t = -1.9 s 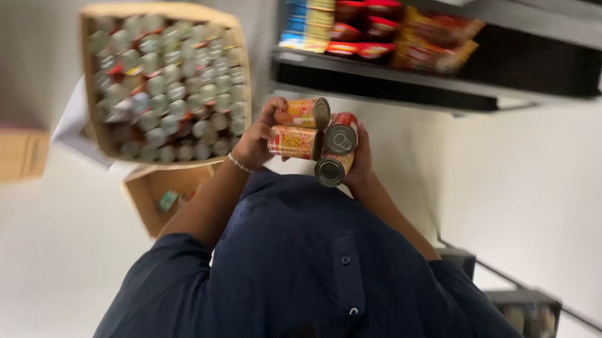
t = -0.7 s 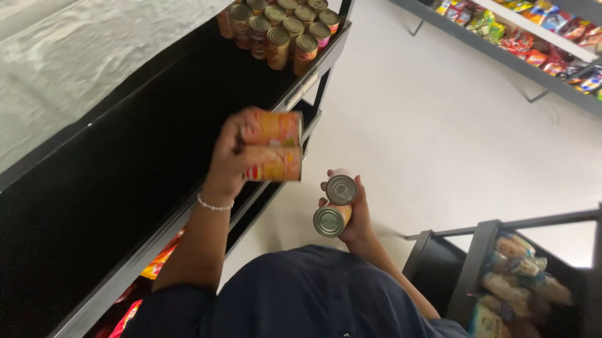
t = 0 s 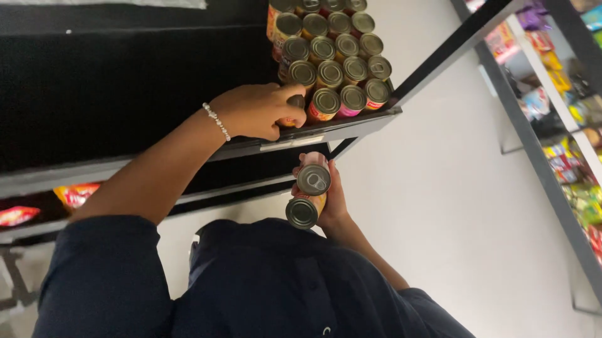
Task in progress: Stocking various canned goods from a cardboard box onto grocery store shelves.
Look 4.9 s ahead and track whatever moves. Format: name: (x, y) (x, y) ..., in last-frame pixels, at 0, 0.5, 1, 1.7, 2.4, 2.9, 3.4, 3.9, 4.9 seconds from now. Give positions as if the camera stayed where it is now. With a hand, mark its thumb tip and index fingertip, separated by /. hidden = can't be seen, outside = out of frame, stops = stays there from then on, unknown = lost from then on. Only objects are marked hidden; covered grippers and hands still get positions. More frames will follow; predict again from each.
orange and red label can: (246, 118) (280, 119) (272, 57) (308, 67) stops
red Hunt's pull-tab can: (313, 176) (327, 168) (328, 169) (295, 132) (328, 130) (326, 139) (288, 135) (281, 92) (268, 72)
pale yellow-label can: (306, 209) (333, 204) (336, 211) (307, 186) (281, 96) (292, 75) stops
left hand: (275, 134)/(293, 127) (281, 136)/(287, 85) (270, 73)/(262, 37) (313, 191)/(285, 149) (277, 104)/(264, 75) (276, 93)/(264, 63) (293, 165)/(296, 113) (280, 103)/(283, 55) (265, 145)/(258, 107)
right hand: (335, 159)/(301, 156) (341, 149)/(311, 155) (339, 152)/(310, 160) (326, 128)/(286, 130) (350, 132)/(330, 130) (345, 134)/(314, 150) (305, 141)/(289, 136) (297, 130)/(305, 106) (285, 167)/(283, 160)

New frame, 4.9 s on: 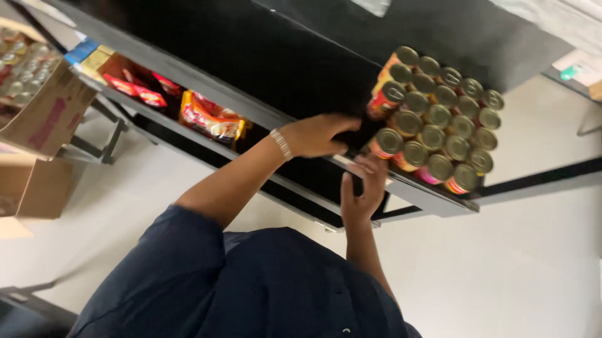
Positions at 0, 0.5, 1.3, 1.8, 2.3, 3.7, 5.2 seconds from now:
left hand: (343, 150)/(359, 120) (109, 221)/(118, 204) outside outside outside outside outside
right hand: (346, 174)/(349, 167) (130, 209)/(138, 209) outside outside outside outside outside

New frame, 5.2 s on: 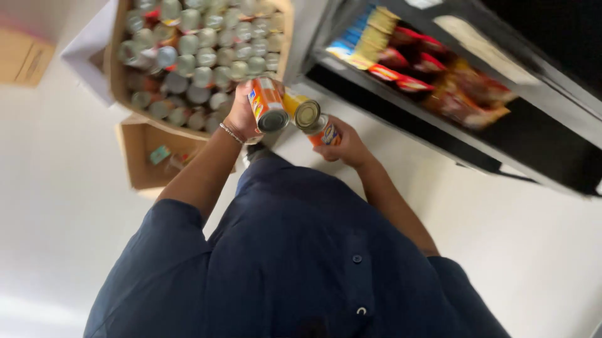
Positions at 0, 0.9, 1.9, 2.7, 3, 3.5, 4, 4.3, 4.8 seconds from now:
bright orange can: (323, 132) outside outside outside outside outside outside outside outside
orange and white label can: (267, 104) outside outside outside outside stops
yellow-label can: (300, 109) outside outside outside stops
left hand: (251, 84)/(280, 93) outside outside outside outside outside outside outside outside
right hand: (317, 153)/(314, 128) (574, 256)/(597, 244) outside outside outside outside outside outside outside

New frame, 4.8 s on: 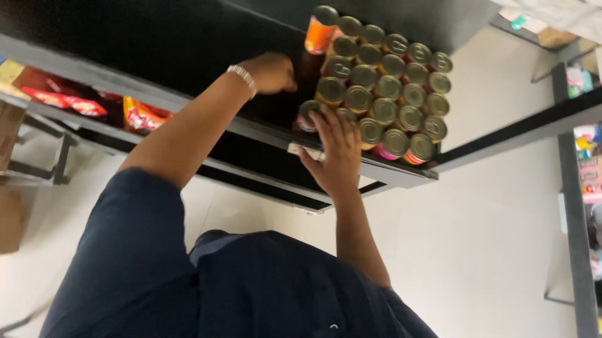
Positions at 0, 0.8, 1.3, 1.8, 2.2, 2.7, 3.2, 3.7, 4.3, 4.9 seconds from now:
left hand: (294, 89)/(287, 82) outside outside outside outside outside outside outside outside outside
right hand: (300, 147)/(311, 113) (9, 228)/(6, 228) outside outside outside outside outside outside outside outside

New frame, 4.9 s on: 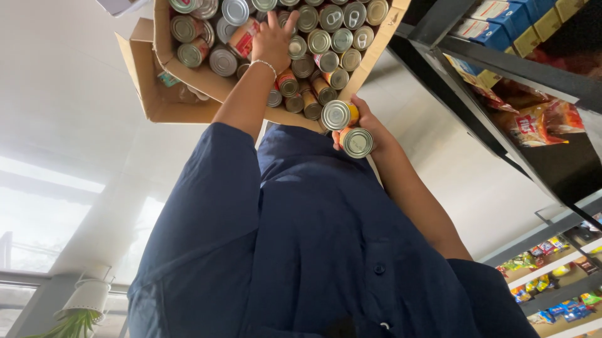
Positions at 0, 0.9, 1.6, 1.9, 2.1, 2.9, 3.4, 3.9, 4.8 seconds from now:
yellow-orange label can: (339, 115) (347, 107) (425, 202) (469, 265) (487, 298) (561, 297) outside outside outside
red and orange label can: (355, 142) (363, 139) (435, 258) (469, 313) outside (571, 331) outside outside outside
red and cream label can: hidden hidden (426, 244) (490, 305) (521, 323) outside outside outside outside
red pull-tab can: hidden hidden (444, 246) (496, 311) (518, 327) outside outside outside outside
left hand: (280, 53)/(293, 9) (298, 72)/(296, 45) (403, 217)/(422, 195) (478, 272)/(485, 270) (517, 292)/(514, 291) outside outside outside outside
right hand: (351, 96)/(332, 123) (366, 94)/(344, 115) (448, 202)/(419, 211) (480, 272)/(468, 269) (490, 302)/(487, 300) (562, 302)/(563, 301) outside outside outside

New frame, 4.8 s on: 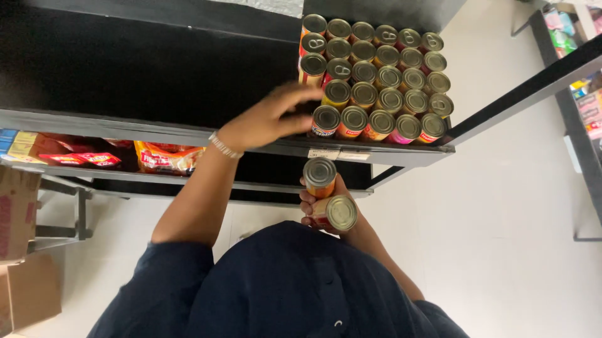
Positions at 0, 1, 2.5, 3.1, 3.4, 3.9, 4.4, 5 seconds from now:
yellow-orange label can: (320, 177) (298, 80) (307, 91) (307, 91) (307, 91) (307, 91) hidden hidden
red and orange label can: (335, 213) (314, 194) (273, 91) (288, 36) (290, 28) (277, 36) hidden hidden
left hand: (309, 128)/(318, 98) (304, 92)/(297, 72) (279, 110)/(272, 70) (288, 27)/(283, 24) (282, 44)/(283, 2) (241, 154)/(242, 133) outside outside
right hand: (330, 169)/(305, 184) (325, 175)/(307, 180) (288, 166)/(288, 145) (287, 160)/(288, 146) (290, 160)/(291, 145) (286, 173)/(282, 156) (110, 319)/(104, 312) outside

